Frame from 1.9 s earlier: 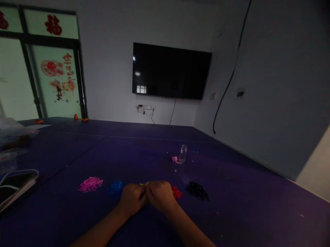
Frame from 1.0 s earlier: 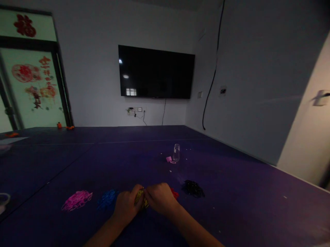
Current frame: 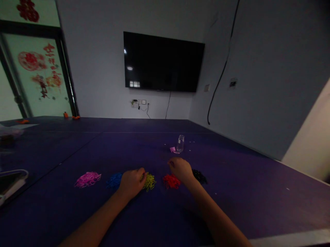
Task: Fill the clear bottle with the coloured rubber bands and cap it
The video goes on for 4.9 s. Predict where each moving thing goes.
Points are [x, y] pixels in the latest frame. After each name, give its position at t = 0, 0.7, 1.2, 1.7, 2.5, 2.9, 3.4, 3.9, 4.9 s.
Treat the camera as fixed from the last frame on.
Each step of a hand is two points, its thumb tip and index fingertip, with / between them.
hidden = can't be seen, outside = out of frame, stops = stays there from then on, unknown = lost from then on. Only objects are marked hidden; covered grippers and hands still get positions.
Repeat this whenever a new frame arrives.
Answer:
small clear bottle: [180, 143] [180, 143] [180, 143] [180, 143] [180, 143] [180, 143] [180, 143] [180, 143] [188, 139]
pile of yellow rubber bands: [148, 182] [149, 181] [150, 181] [150, 181] [148, 186] [147, 189] [148, 186] [150, 184] [148, 182]
left hand: [146, 175]/[144, 177] [159, 199]/[145, 191] [155, 192]/[145, 190] [154, 184]/[151, 179] [150, 183]/[156, 167] [149, 182]/[154, 173] [148, 184]/[155, 173] [148, 179]/[152, 166] [148, 172]/[151, 165]
right hand: [169, 163]/[169, 165] [167, 164]/[167, 167] [157, 174]/[155, 169] [158, 177]/[155, 171] [146, 187]/[141, 182] [142, 195]/[141, 189] [141, 198]/[142, 191] [147, 185]/[145, 181] [185, 140]/[185, 137]

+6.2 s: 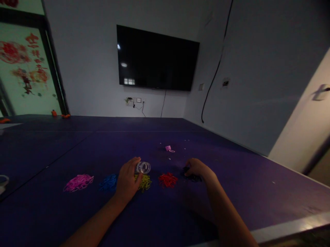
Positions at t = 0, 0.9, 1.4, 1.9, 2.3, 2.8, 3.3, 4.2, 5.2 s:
small clear bottle: [142, 167] [141, 164] stops
bunch of black rubber bands: [186, 170] [185, 168] [182, 156] [147, 146] [145, 146] [143, 146] [141, 147] [143, 152] [142, 160]
right hand: [188, 175]/[186, 168] [187, 169]/[184, 167] [181, 158]/[178, 157] [145, 148]/[144, 145] [143, 147]/[142, 144] [141, 148]/[140, 145] [138, 148]/[138, 145] [144, 154]/[140, 151] [145, 154]/[141, 151]

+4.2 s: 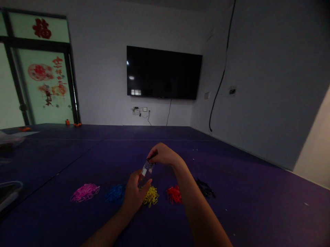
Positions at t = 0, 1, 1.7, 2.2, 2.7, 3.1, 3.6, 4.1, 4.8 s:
small clear bottle: [146, 173] [147, 173] [146, 172] [142, 169] [143, 169] [145, 170] [145, 170] [146, 171] [152, 176]
bunch of black rubber bands: [150, 162] [148, 171] [142, 181] [139, 177] [140, 178] [141, 178] [141, 179] [141, 180] [145, 181]
single black rubber band: hidden hidden [160, 221] [160, 221] [159, 217] [153, 158] hidden hidden hidden
left hand: [149, 180]/[144, 173] [150, 181]/[146, 174] [150, 180]/[145, 173] [146, 175]/[142, 167] [145, 175]/[142, 166] [147, 176]/[144, 167] [148, 177]/[144, 168] [149, 178]/[144, 169] [150, 181]/[150, 170]
right hand: [150, 164]/[147, 161] [151, 164]/[148, 160] [150, 162]/[148, 158] [161, 182]/[157, 181] [164, 210]/[160, 215] [155, 158]/[155, 158] [162, 159]/[159, 160] [175, 197]/[171, 188] [175, 191]/[170, 190]

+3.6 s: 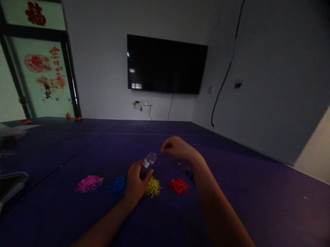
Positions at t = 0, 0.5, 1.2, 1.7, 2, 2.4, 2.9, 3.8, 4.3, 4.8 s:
small clear bottle: [147, 164] [148, 165] [154, 170] [151, 166] [150, 165] [149, 166] [149, 165] [150, 168] stops
bunch of red rubber bands: hidden [173, 183] [173, 183] [171, 159] [157, 147] [155, 149] [152, 150] [156, 156] [157, 158] [158, 160]
left hand: [150, 171]/[146, 162] [151, 171]/[147, 162] [152, 174]/[152, 163] [152, 172]/[149, 163] [153, 172]/[148, 165] [154, 172]/[149, 168] [154, 170]/[150, 173] [154, 173]/[149, 169] stops
right hand: [164, 153]/[161, 154] [176, 190]/[173, 181] [176, 184]/[171, 183] [171, 160]/[166, 160] [155, 148]/[153, 145] [152, 149]/[150, 147] [150, 152]/[148, 151] [155, 158]/[153, 157] [156, 161]/[155, 159] [158, 160]/[157, 159]

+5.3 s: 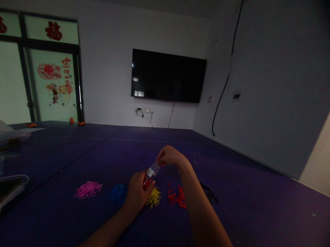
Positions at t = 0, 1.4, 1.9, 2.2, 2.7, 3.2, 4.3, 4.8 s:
small clear bottle: [151, 174] [143, 168] [145, 169] [147, 171] [150, 174] [150, 174] [149, 172] [147, 172]
bunch of red rubber bands: [147, 183] [141, 178] [142, 178] [143, 181] [145, 183] [145, 182] [144, 183] hidden
bunch of yellow rubber bands: hidden [151, 189] [159, 169] [158, 154] [157, 163] [157, 166] [153, 169] [144, 180]
left hand: [152, 181]/[149, 174] [147, 174]/[142, 166] [148, 176]/[144, 167] [150, 177]/[146, 169] [152, 180]/[148, 171] [151, 181]/[149, 173] [151, 180]/[148, 173] [150, 178]/[146, 171]
right hand: [159, 164]/[157, 164] [152, 195]/[147, 190] [162, 172]/[157, 171] [158, 156]/[155, 156] [160, 165]/[155, 165] [160, 166]/[156, 164] [156, 165]/[155, 162] [159, 159]/[153, 156]

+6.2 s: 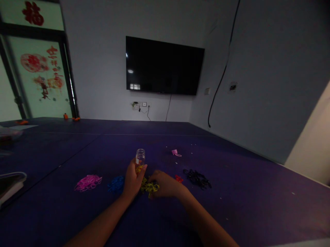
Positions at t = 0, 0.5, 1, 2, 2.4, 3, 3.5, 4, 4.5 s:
small clear bottle: [140, 161] [141, 160] [151, 167] [151, 167] [150, 166] [150, 166] [152, 168] stops
bunch of yellow rubber bands: [139, 169] [140, 169] [144, 175] [146, 176] [144, 174] [145, 174] [145, 175] stops
small pinch of yellow rubber bands: hidden [152, 183] [163, 159] [157, 163] [147, 171] [147, 172] [147, 173] stops
small pinch of red rubber bands: hidden hidden hidden hidden hidden [175, 182] [172, 173] [163, 162] [161, 163]
left hand: [145, 166]/[141, 160] [146, 166]/[142, 161] [151, 174]/[150, 165] [153, 175]/[151, 165] [151, 173]/[149, 164] [151, 173]/[149, 164] [153, 175]/[150, 165] [155, 178]/[153, 167] [154, 177]/[153, 167]
right hand: [152, 199]/[147, 183] [156, 183]/[148, 184] [167, 161]/[161, 159] [163, 156]/[160, 151] [173, 160]/[171, 153] [180, 189]/[174, 184] [176, 173]/[171, 174] [162, 162]/[161, 161] [161, 164]/[161, 163]

